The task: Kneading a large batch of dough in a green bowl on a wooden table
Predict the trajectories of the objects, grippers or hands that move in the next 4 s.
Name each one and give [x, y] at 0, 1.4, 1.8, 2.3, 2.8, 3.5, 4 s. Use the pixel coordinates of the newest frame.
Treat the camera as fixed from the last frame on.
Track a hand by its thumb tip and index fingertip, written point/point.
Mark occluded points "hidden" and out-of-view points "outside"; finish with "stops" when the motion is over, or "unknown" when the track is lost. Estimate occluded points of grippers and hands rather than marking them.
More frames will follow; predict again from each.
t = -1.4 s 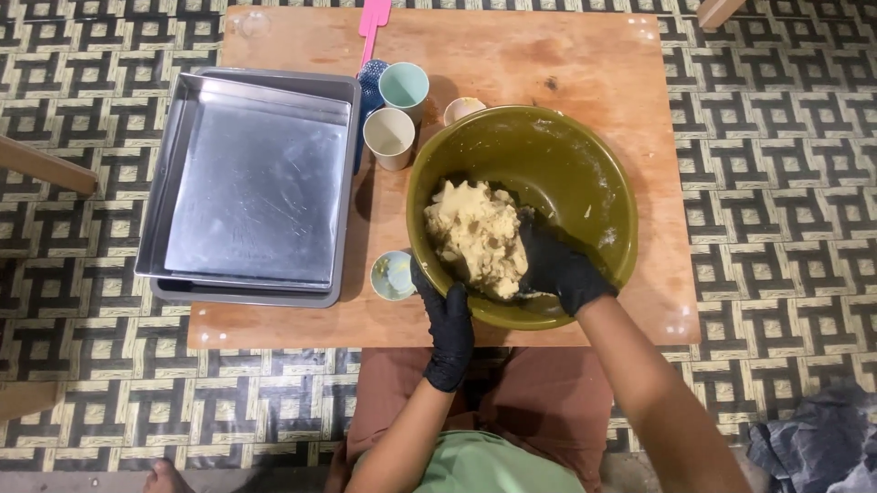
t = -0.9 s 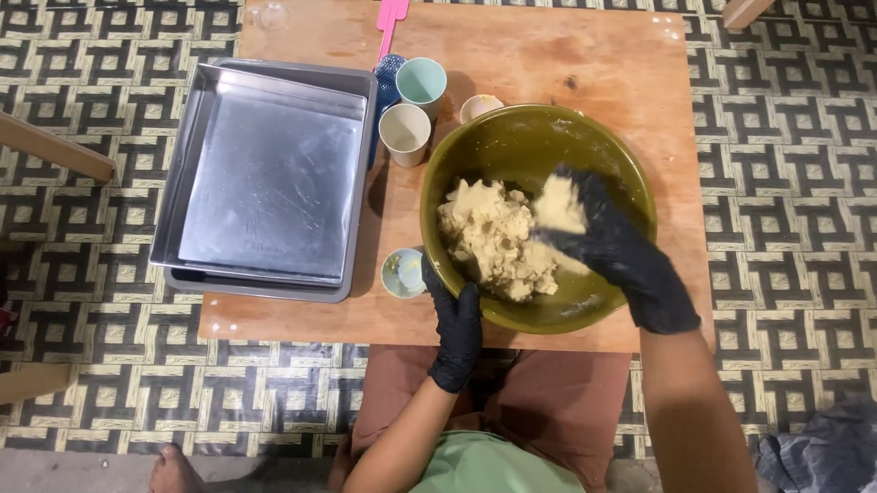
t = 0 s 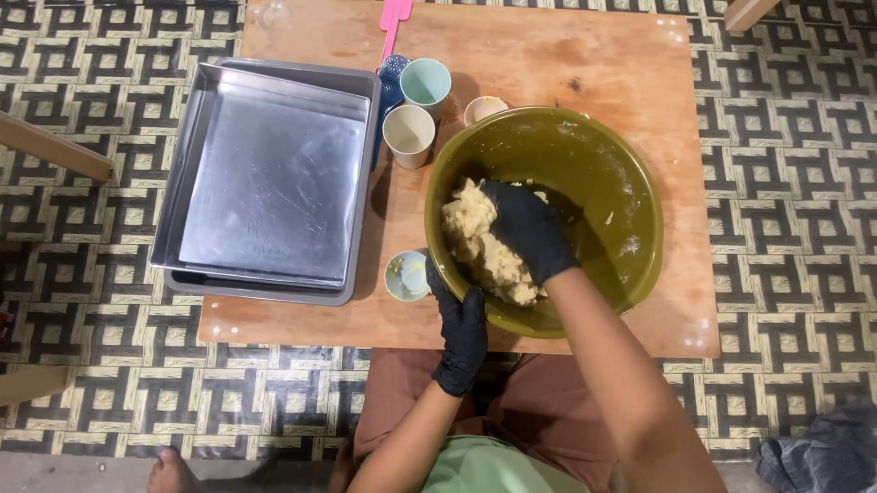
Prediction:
pale yellow dough: [491, 244] [497, 239] [497, 237] [491, 241] [495, 226] [492, 235] [488, 236]
left hand: [472, 287]/[425, 266] [470, 275]/[417, 258] stops
right hand: [474, 210]/[480, 187] [482, 271]/[486, 189] [483, 221]/[464, 189] [476, 255]/[475, 181] [503, 273]/[489, 256] [490, 223]/[499, 193] [495, 226]/[482, 185]

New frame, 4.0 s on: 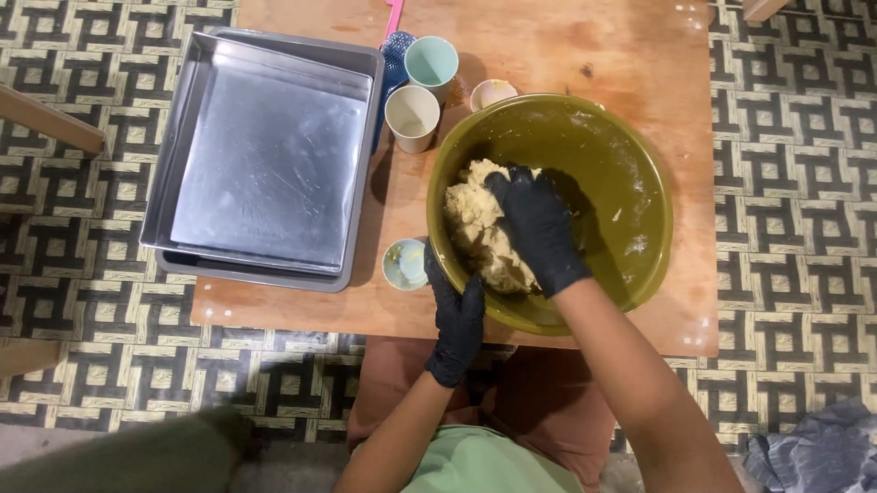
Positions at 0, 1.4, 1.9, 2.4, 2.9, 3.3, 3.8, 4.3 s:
pale yellow dough: [491, 227] [502, 224] [504, 234] [507, 240] [518, 239] [517, 243] [515, 231] [521, 248]
left hand: [469, 273]/[418, 245] [469, 266]/[420, 236] [471, 270]/[424, 243] [470, 262]/[419, 230] [471, 271]/[420, 233] [471, 270]/[422, 237] [473, 262]/[424, 230] [471, 259]/[423, 227]
right hand: [498, 217]/[487, 175] [552, 199]/[546, 156] [485, 187]/[472, 160] [469, 218]/[466, 186] [539, 279]/[529, 238] [562, 268]/[554, 239] [496, 184]/[493, 173] [492, 197]/[489, 190]

